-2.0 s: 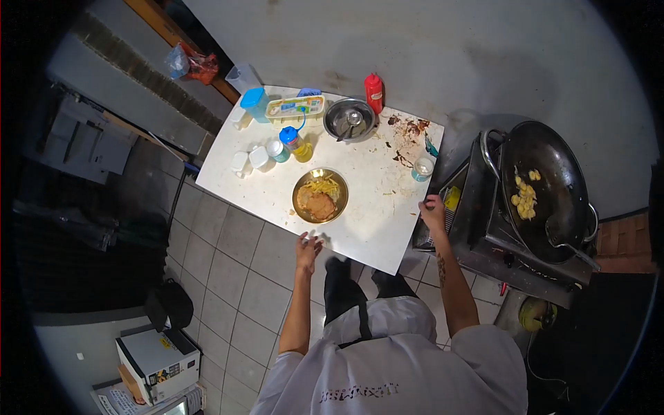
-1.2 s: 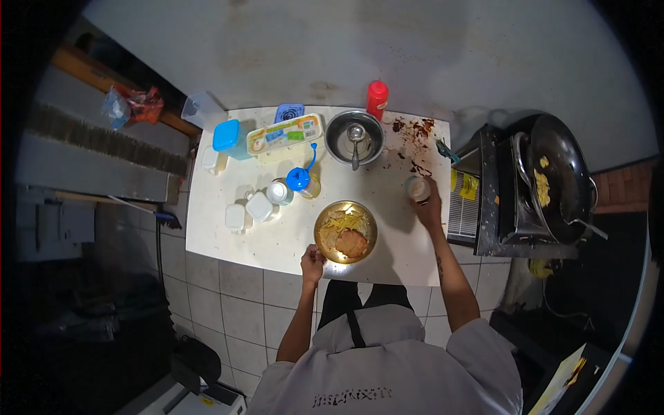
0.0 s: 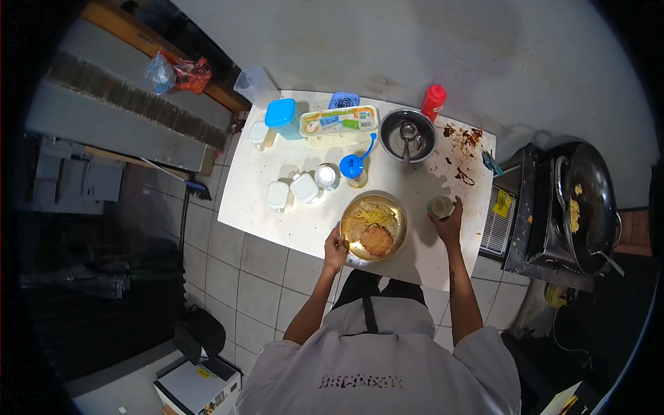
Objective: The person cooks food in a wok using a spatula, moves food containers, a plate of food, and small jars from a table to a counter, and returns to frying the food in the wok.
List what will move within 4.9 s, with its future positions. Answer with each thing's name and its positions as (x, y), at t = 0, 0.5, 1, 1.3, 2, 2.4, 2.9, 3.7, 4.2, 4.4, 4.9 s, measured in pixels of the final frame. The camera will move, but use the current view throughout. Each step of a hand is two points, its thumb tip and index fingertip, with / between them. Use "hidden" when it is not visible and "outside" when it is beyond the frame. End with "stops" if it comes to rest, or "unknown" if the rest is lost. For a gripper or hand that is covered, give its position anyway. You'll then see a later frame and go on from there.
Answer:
gold plate of food: (373, 225) (366, 237) (369, 251) (367, 251) (392, 240) (395, 236) (393, 233) (392, 248) (374, 236) stops
small jar with teal label: (441, 207) (424, 211) (412, 210) (425, 216) (452, 248) (453, 242) stops
small white lidded container: (278, 195) (278, 195) (278, 195) (278, 195) (278, 195) (278, 195) (278, 195) (278, 195) (278, 195) (282, 196) (293, 198)
left hand: (344, 234)/(345, 224) (336, 257)/(337, 247) (343, 272)/(342, 263) (342, 270)/(340, 262) (365, 253)/(365, 245) (369, 248)/(369, 240) (366, 244)/(368, 238) (358, 262)/(360, 254) (301, 225)/(303, 218) (286, 213)/(270, 189) (297, 214)/(282, 180)
right hand: (433, 212)/(457, 196) (426, 227)/(442, 212) (417, 228)/(426, 206) (425, 236)/(442, 208) (445, 260)/(461, 236) (444, 251)/(465, 231) (459, 259)/(482, 240) (432, 256)/(423, 256) (396, 257)/(392, 251) (391, 261)/(388, 256) (391, 264)/(388, 261)

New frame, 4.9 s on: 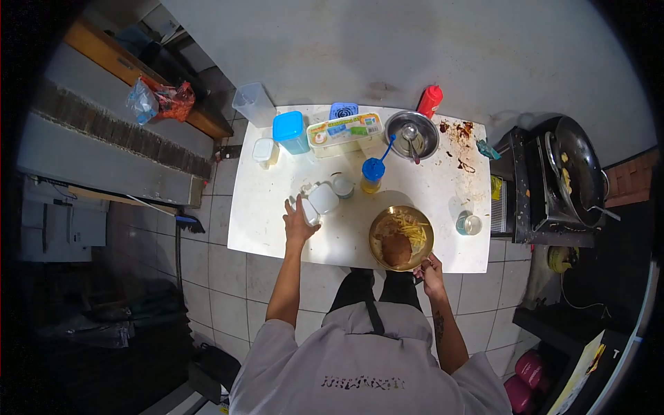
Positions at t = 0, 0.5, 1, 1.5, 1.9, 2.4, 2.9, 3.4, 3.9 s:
gold plate of food: (402, 238) (401, 239) (403, 238) (404, 237) (403, 233) (409, 225) stops
small white lidded container: (308, 212) (309, 197) (308, 197) (308, 202) (310, 210) (307, 221) (304, 223) (286, 207) (281, 203)
small white lidded container: (324, 198) (326, 198) (323, 198) (323, 202) (327, 202) (328, 203) (328, 203) (330, 195) (307, 212)
left hand: (319, 226)/(299, 194) (328, 217)/(314, 182) (324, 215)/(309, 187) (323, 219)/(309, 192) (324, 220)/(310, 198) (311, 239)/(304, 201) (308, 243)/(286, 219) (290, 217)/(277, 192) (273, 188)/(262, 198)
right hand: (423, 256)/(418, 254) (422, 259)/(417, 256) (423, 258)/(419, 255) (422, 258)/(418, 255) (420, 253)/(417, 249) (426, 250)/(425, 249) (347, 225)/(347, 211) (323, 212)/(321, 187) (308, 239)/(298, 222)

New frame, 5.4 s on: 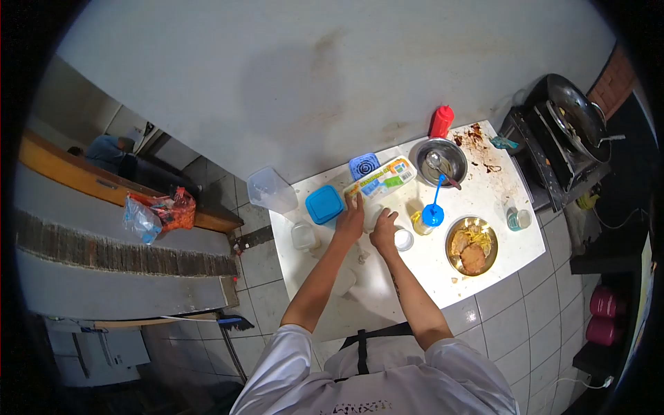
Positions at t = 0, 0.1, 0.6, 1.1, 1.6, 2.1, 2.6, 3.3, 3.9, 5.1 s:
small white lidded container: (343, 280) (343, 280) (343, 280) (343, 280) (343, 280) (343, 280) (343, 280) (343, 280) (343, 280) (353, 262)
small white lidded container: (373, 216) (375, 218) (377, 217) (366, 220) (362, 216) (356, 213) (353, 224) (354, 222) (349, 230) hidden
egg carton with colorful label: (380, 182) (381, 181) (378, 182) (373, 193) stops
left hand: (355, 225)/(356, 193) (356, 222)/(357, 189) (356, 214)/(355, 190) (353, 235)/(353, 210) (348, 279)/(335, 257) (364, 288)/(337, 261) (340, 211)/(345, 186) (340, 218)/(337, 196) (342, 219)/(339, 192) (348, 221)/(339, 195)
right hand: (375, 232)/(385, 213) (370, 233)/(385, 216) (373, 230)/(391, 212) (360, 229)/(374, 211) (355, 219)/(368, 199) (346, 215)/(362, 198) (357, 223)/(364, 217) (360, 228)/(361, 233) (354, 231)/(361, 226) (363, 273)/(370, 272)

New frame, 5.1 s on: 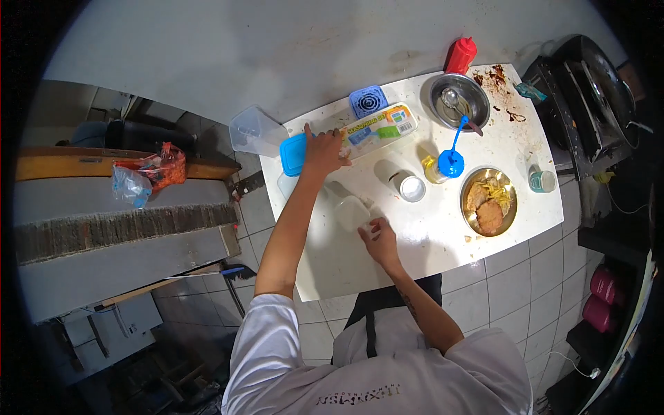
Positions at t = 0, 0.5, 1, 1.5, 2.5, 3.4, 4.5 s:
small white lidded container: (353, 214) (373, 189) (382, 158) (371, 160) hidden hidden hidden
small white lidded container: hidden hidden hidden hidden (333, 202) (397, 173) hidden
egg carton with colorful label: (373, 132) (375, 133) (374, 131) (371, 129) (366, 130) (369, 139) (362, 169)
left hand: (348, 166)/(337, 134) (348, 165)/(337, 134) (353, 165)/(335, 134) (351, 166)/(332, 130) (281, 192)/(280, 189) (341, 169)/(347, 127) (347, 202)/(336, 159)
right hand: (365, 227)/(373, 226) (374, 207)/(373, 212) (384, 169)/(381, 175) (374, 156)/(372, 155) (341, 216)/(348, 225) (393, 192)/(393, 200) (404, 224)/(404, 213)

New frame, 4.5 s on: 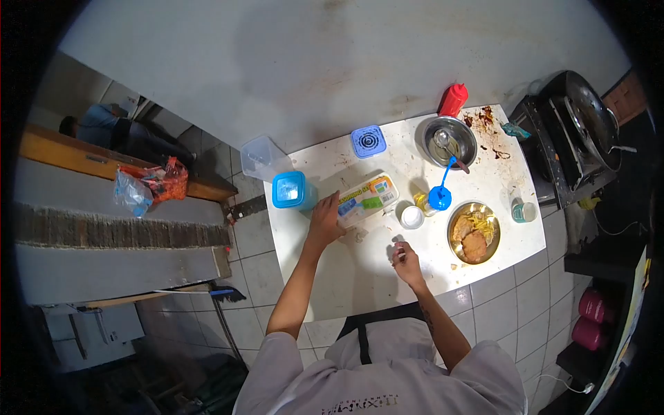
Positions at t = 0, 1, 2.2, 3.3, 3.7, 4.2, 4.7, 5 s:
egg carton with colorful label: (360, 201) (340, 234) (340, 235) (357, 231) (359, 229) (352, 237) stops
oil bottle with blue cap: (434, 200) (434, 203) (435, 202) (406, 122) (407, 113) stops
tall container with blue lid: (294, 192) (294, 192) (294, 192) (294, 192) (294, 192) (300, 191) (276, 203) (279, 208)
left hand: (344, 231)/(337, 191) (338, 261)/(321, 227) (343, 260)/(323, 227) (357, 258)/(340, 221) (351, 244)/(328, 219) (300, 209)/(294, 165) (270, 210)/(258, 179) (280, 216)/(262, 186)
right hand: (395, 252)/(396, 243) (454, 170)/(452, 153) (443, 201)/(441, 193) (413, 113)/(413, 108) (417, 121)/(417, 107) (381, 242)/(352, 219) (370, 235)/(351, 214) (370, 243)/(349, 216)

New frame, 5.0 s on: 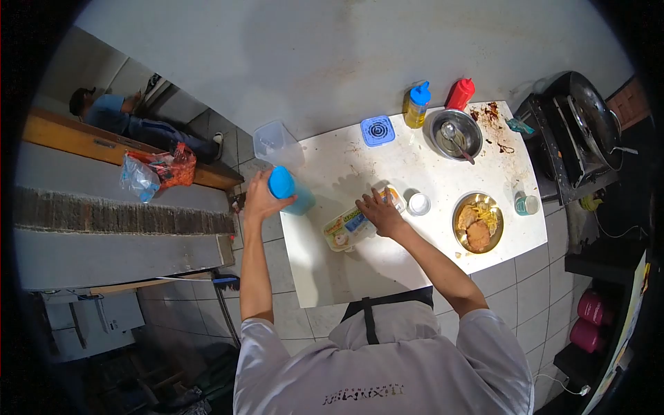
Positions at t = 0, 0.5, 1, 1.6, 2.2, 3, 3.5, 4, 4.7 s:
egg carton with colorful label: (363, 219) (358, 225) (371, 237) (523, 271) (591, 360) (613, 362) hidden hidden hidden
tall container with blue lid: (289, 191) (302, 198) (302, 198) (441, 176) (617, 300) hidden hidden hidden hidden
left hand: (292, 198)/(275, 168) (310, 205)/(284, 178) (307, 205)/(286, 175) (465, 196)/(458, 126) (615, 315)/(636, 290) unknown
right hand: (378, 228)/(359, 201) (371, 233)/(357, 207) (380, 259)/(383, 222) (517, 301)/(543, 274) (582, 370)/(593, 365) unknown

